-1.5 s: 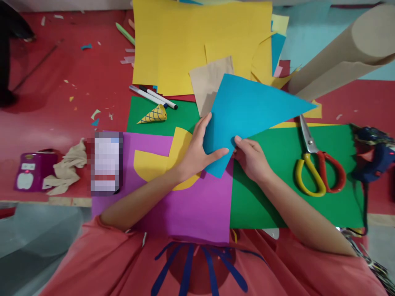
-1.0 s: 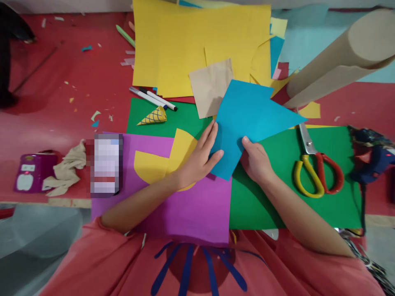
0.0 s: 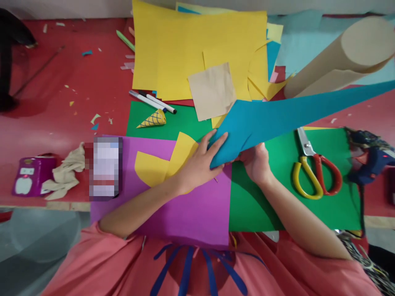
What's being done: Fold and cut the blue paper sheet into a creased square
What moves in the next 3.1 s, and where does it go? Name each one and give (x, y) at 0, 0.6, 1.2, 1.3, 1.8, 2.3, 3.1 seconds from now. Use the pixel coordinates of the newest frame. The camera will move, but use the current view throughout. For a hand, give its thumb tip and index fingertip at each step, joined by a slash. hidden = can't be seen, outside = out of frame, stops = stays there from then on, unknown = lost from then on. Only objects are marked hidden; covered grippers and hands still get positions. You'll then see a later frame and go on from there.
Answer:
blue paper sheet: (265, 122) (244, 120) (241, 124) (239, 119) (237, 118) (237, 122) (222, 105)
left hand: (223, 163)/(228, 134) (205, 137)/(221, 133) (203, 142)/(216, 135) (200, 138)/(210, 131) (203, 133)/(207, 134) (203, 144)/(207, 136) (179, 132)/(184, 126)
right hand: (258, 137)/(231, 140) (241, 142)/(240, 146) (239, 149)/(239, 131) (246, 145)/(245, 128) (245, 145)/(235, 129) (237, 151)/(229, 137) (246, 140)/(257, 129)

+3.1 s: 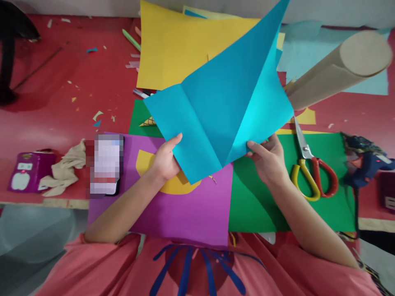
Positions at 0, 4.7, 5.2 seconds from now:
blue paper sheet: (225, 107) (207, 104) (207, 103)
scissors with yellow and red handles: (309, 163) (254, 196) (253, 195)
right hand: (248, 142)/(259, 132) (261, 207)/(242, 201) unknown

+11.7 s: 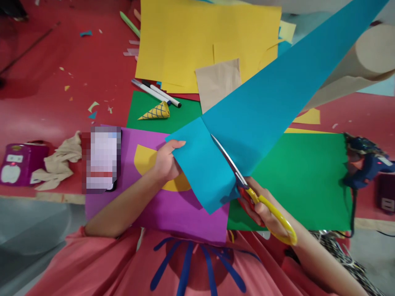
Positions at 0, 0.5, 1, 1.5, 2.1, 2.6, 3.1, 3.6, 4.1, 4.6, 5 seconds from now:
blue paper sheet: hidden (260, 115) (262, 118) (262, 122) (262, 122) (265, 122) (265, 122) (250, 108) (250, 108) (250, 108) (247, 104)
blue paper strip: hidden hidden hidden hidden hidden hidden hidden (202, 163) (202, 155) (206, 156) (206, 156)
scissors with yellow and red handles: (250, 192) (252, 193) (251, 192) (248, 188) (247, 188) (248, 187) (249, 187) (249, 189) (318, 173) (308, 161) (308, 161)
right hand: (261, 208)/(236, 192) (265, 208)/(238, 190) (263, 203)/(232, 183) (256, 199)/(231, 184) (255, 206)/(231, 185) (256, 201)/(231, 183) (253, 200)/(232, 182) (250, 201)/(232, 187) (303, 181)/(311, 163) (306, 163)/(311, 153) (255, 140)/(263, 139)

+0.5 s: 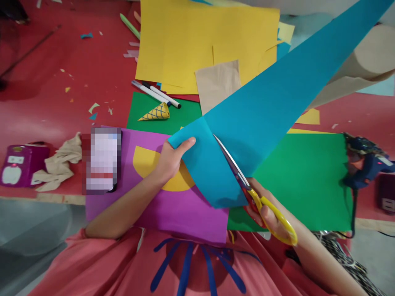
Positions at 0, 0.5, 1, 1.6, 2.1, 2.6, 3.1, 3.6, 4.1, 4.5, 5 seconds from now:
blue paper sheet: (259, 115) (261, 119) (261, 122) (261, 122) (264, 122) (264, 122) (249, 109) (249, 109) (249, 109) (247, 105) (225, 136)
blue paper strip: hidden hidden hidden hidden hidden hidden (201, 164) (202, 155) (206, 156) stops
scissors with yellow and red handles: (252, 193) (250, 192) (248, 189) (247, 189) (247, 188) (248, 188) (249, 190) (318, 173) (308, 161) stops
left hand: (195, 138)/(192, 136) (198, 144)/(191, 144) (200, 145)/(192, 149) (200, 144)/(192, 148) (201, 147)/(192, 154) (201, 147)/(193, 151) (194, 142)/(188, 144) (189, 135)/(184, 133) (183, 134)/(169, 111) (191, 140)/(195, 131) (198, 148)/(191, 119)
right hand: (265, 208)/(238, 190) (263, 203)/(232, 184) (256, 200)/(231, 184) (255, 206)/(231, 185) (256, 201)/(231, 183) (253, 200)/(232, 183) (250, 201)/(232, 188) (303, 181)/(310, 163) (306, 163)/(311, 153) (255, 140)/(263, 139) (247, 140)/(237, 140)

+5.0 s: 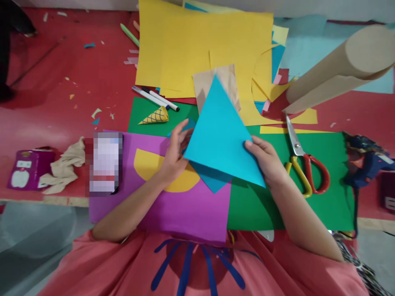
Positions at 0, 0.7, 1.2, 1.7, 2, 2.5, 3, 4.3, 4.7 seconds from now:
blue paper sheet: (222, 138) (203, 146) (200, 144) (211, 146) (224, 128) (226, 124) (227, 142) (215, 153) (215, 151)
blue paper strip: (213, 178) (227, 131) (220, 130) stops
left hand: (196, 149)/(189, 122) (187, 137)/(175, 115) (189, 138)/(177, 114) (187, 138)/(182, 116) (188, 138)/(187, 125) (190, 140)/(185, 124) (195, 150)/(200, 137) (210, 159)/(215, 140) (203, 139)/(200, 117)
right hand: (244, 141)/(235, 141) (247, 158)/(231, 140) (221, 177)/(214, 152) (247, 145)/(240, 148) (256, 137)/(261, 128) (262, 136)/(272, 117) (235, 158)/(227, 144) (215, 147)/(214, 127) (217, 144)/(225, 121)

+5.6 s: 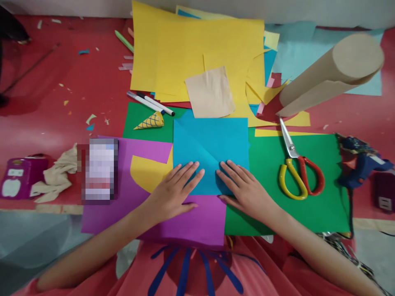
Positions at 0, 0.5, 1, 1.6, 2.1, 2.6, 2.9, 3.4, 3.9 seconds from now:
blue paper sheet: (210, 155) (210, 155) (208, 175) (207, 167) (210, 160) (211, 161) (208, 167) (212, 164) (212, 164)
left hand: (196, 201)/(204, 173) (188, 187)/(197, 177) (176, 199)/(185, 199) (184, 162)/(184, 154) (175, 192)/(180, 176) (162, 201)/(170, 183) (200, 206)/(209, 190) (206, 184)/(210, 163) (205, 180)/(209, 160)
right hand: (220, 195)/(216, 172) (224, 192)/(218, 184) (245, 209)/(234, 204) (215, 192)/(209, 172) (218, 184)/(216, 160) (220, 185)/(217, 160) (219, 192)/(212, 168) (221, 184)/(219, 159) (220, 182)/(218, 156)

